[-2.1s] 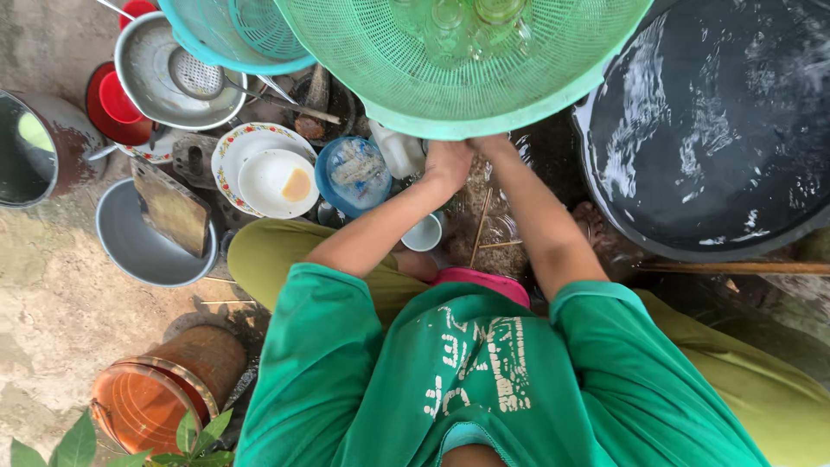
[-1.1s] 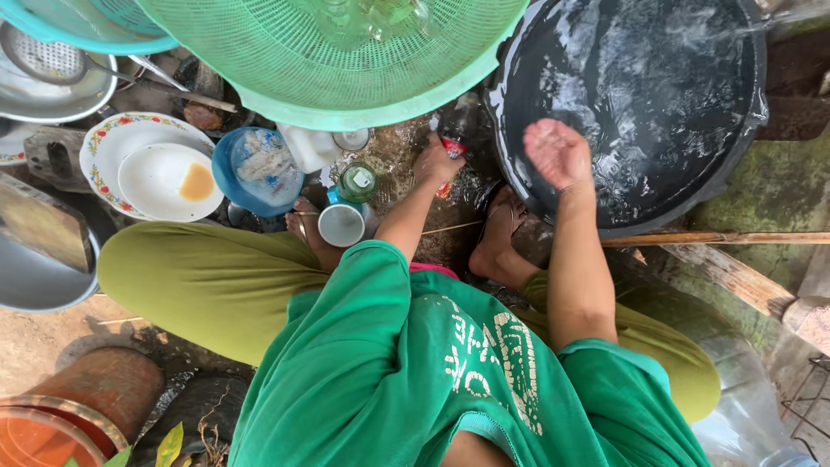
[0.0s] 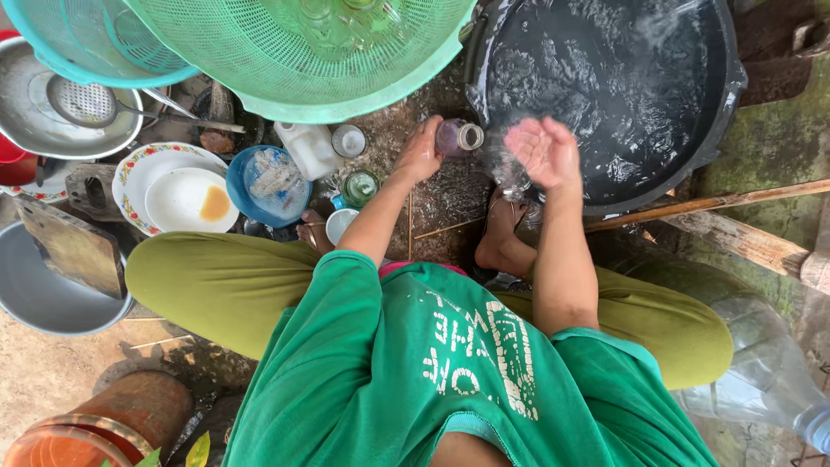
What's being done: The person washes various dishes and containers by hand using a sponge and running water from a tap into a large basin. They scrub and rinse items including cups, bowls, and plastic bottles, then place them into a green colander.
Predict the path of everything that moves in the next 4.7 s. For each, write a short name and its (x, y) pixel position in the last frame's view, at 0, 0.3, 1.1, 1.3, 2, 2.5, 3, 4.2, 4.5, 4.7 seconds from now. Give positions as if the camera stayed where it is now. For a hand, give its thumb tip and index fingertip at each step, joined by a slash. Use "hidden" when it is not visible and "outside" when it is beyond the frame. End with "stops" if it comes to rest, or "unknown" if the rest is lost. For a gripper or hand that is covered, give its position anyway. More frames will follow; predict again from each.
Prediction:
clear plastic bottle with red label: (456, 137) (460, 134) (496, 142) (547, 122) (571, 35) stops
white plastic jug: (309, 148) (309, 148) (309, 148) (309, 148) (309, 148) (309, 148) (309, 148) (296, 172) (365, 171) (400, 156)
left hand: (440, 157)/(438, 117) (442, 156)/(446, 117) (507, 117)/(500, 132) (512, 106)/(479, 109) (294, 139)/(272, 112) (291, 99)/(291, 95) (294, 109)/(296, 105) (266, 141)/(260, 127) (342, 156)/(340, 141) (378, 146)/(378, 124)
right hand: (540, 122)/(520, 126) (562, 121)/(548, 124) (529, 93)/(520, 89) (535, 94)/(559, 78) (372, 134)/(375, 114) (278, 110)/(271, 101) (300, 105)/(309, 100) (293, 158)/(293, 131) (366, 152)/(376, 130) (403, 136)/(412, 118)

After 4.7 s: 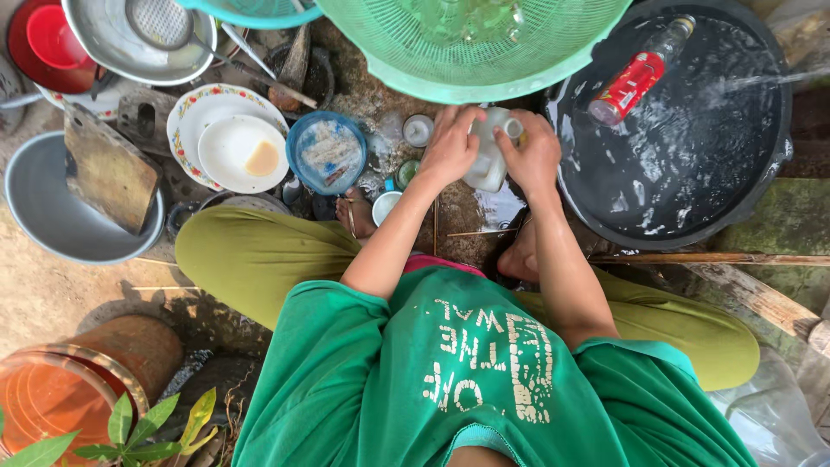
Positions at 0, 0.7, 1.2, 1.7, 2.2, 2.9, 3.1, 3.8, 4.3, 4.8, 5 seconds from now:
clear plastic bottle with red label: (638, 77) (638, 77) (638, 77) (638, 77) (600, 122) (609, 145) (576, 158) (618, 131) (565, 201) (624, 150) (625, 157)
white plastic jug: (488, 149) (481, 120) stops
small white cap: hidden (541, 158) (559, 139) hidden hidden (612, 118) (614, 117) (623, 115) (604, 126) (587, 135) hidden
left hand: (472, 135)/(479, 114) (547, 145)/(552, 148) (571, 126)/(574, 130) (602, 101)/(595, 98) (594, 135)/(586, 102) (644, 123)/(627, 106) (611, 140)/(592, 118) (644, 123)/(638, 111) (555, 127)/(561, 131) (595, 120)/(600, 113) (584, 97)/(587, 103)
right hand: (497, 131)/(511, 116) (634, 163)/(637, 151) (646, 169)/(641, 157) (678, 105)/(660, 126) (595, 127)/(615, 120) (615, 154)/(638, 134) (572, 169)/(593, 159) (631, 139)/(671, 109) (554, 196)/(577, 175) (634, 170)/(670, 133) (646, 188)/(685, 136)

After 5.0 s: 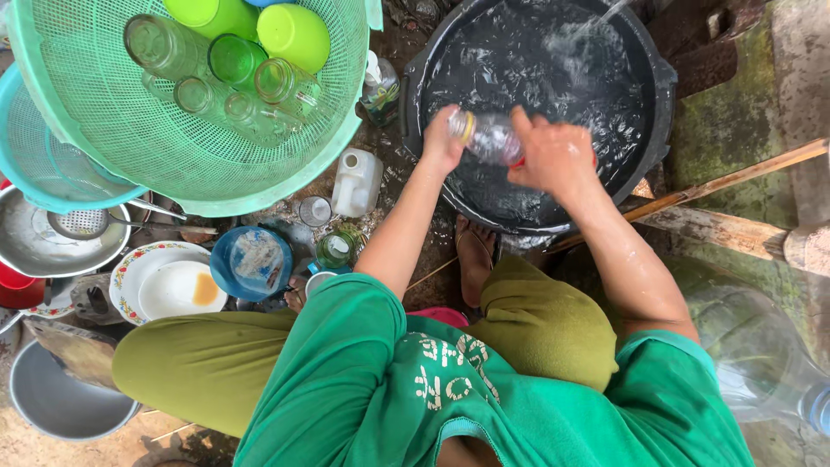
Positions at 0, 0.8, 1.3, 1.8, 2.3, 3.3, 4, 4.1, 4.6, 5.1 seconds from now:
clear plastic bottle with red label: (512, 141) (544, 158) (525, 171) (521, 185) (500, 140) (494, 172) (509, 156) (512, 150) (548, 151) (519, 170)
small white cap: hidden hidden hidden hidden (457, 107) hidden (469, 149) (469, 151) hidden hidden
left hand: (451, 107)/(458, 109) (469, 133)/(471, 137) (464, 147)/(463, 149) (465, 169)/(463, 163) (465, 106)/(469, 96) (461, 145)/(467, 141) (468, 139)/(472, 133) (467, 132)/(473, 133) (463, 131)/(467, 130) (459, 141)/(456, 135)
right hand: (517, 175)/(521, 115) (526, 168)/(522, 135) (516, 178)/(516, 153) (502, 189)/(500, 160) (485, 164)/(502, 121) (482, 185)/(504, 151) (498, 178)/(519, 134) (509, 180)/(528, 124) (526, 148)/(509, 118) (504, 188)/(515, 154)

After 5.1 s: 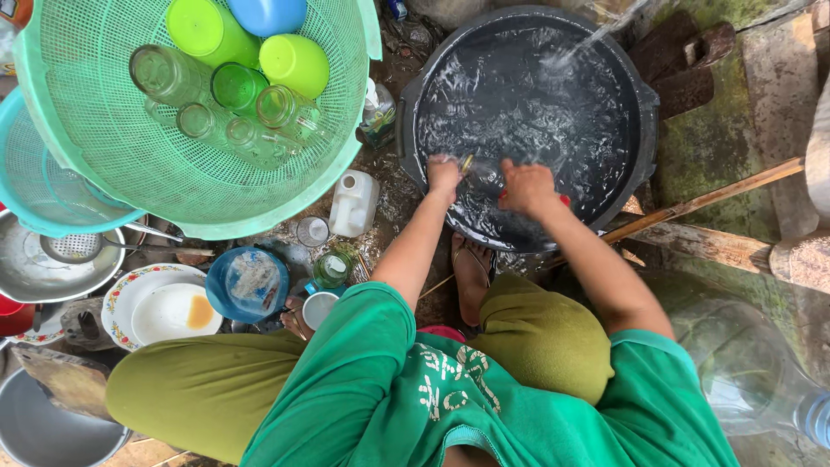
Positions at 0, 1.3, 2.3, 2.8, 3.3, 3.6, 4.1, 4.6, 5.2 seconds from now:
clear plastic bottle with red label: (516, 185) (505, 181) (552, 147) (556, 140) (510, 176) (500, 186) (497, 188) stops
left hand: (455, 156)/(452, 150) (469, 171)/(469, 161) (458, 143)/(463, 150) (454, 148)/(459, 150) (468, 171)/(467, 161) (462, 194)/(469, 182) stops
right hand: (501, 204)/(511, 169) (493, 183)/(514, 164) (535, 153)/(518, 126) (543, 140)/(534, 115) (507, 198)/(528, 163) (494, 194)/(511, 164) (488, 202)/(507, 179) (489, 203)/(505, 177) (489, 206)/(508, 172)

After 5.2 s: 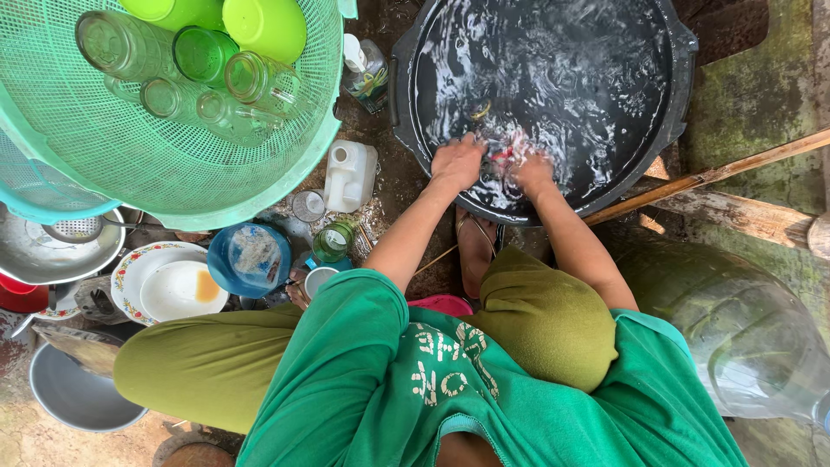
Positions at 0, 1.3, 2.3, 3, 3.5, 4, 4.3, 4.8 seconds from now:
clear plastic bottle with red label: (503, 153) (563, 135) (511, 133) (483, 151) stops
left hand: (468, 165)/(478, 151) (463, 102)/(459, 100) (471, 150)/(471, 127) (486, 126)/(455, 115) (481, 131)/(443, 117) (486, 133)/(439, 109) (486, 135)/(459, 123) (480, 136)/(448, 115)
right hand: (497, 171)/(518, 133) (557, 167)/(555, 112) (505, 161)/(531, 124) (476, 170)/(496, 135) (479, 173)/(500, 136) stops

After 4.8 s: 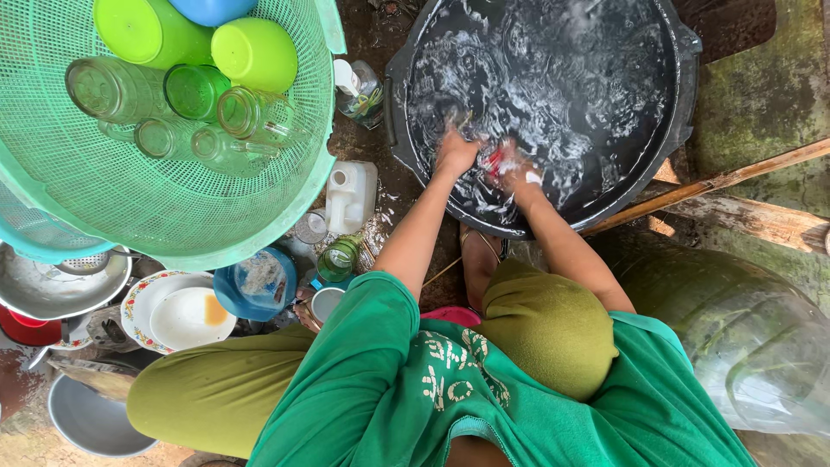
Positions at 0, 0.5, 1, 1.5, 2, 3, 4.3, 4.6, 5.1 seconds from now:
clear plastic bottle with red label: (492, 156) (511, 146) (584, 118) (580, 121) (586, 116) (503, 144) (499, 149) stops
left hand: (485, 138)/(451, 118) (457, 94)/(465, 92) (467, 103)/(469, 109) (460, 107)/(464, 111) (461, 113)/(464, 116) (474, 171)/(481, 162) (464, 163)/(466, 143) (464, 159)/(468, 140) (460, 154)/(466, 134)
right hand: (484, 177)/(506, 142) (507, 173)/(526, 132) (595, 142)/(582, 96) (596, 138)/(574, 93) (597, 137)/(578, 92) (495, 166)/(518, 143) (499, 165)/(513, 138) (501, 158)/(513, 138) (495, 163)/(511, 135)

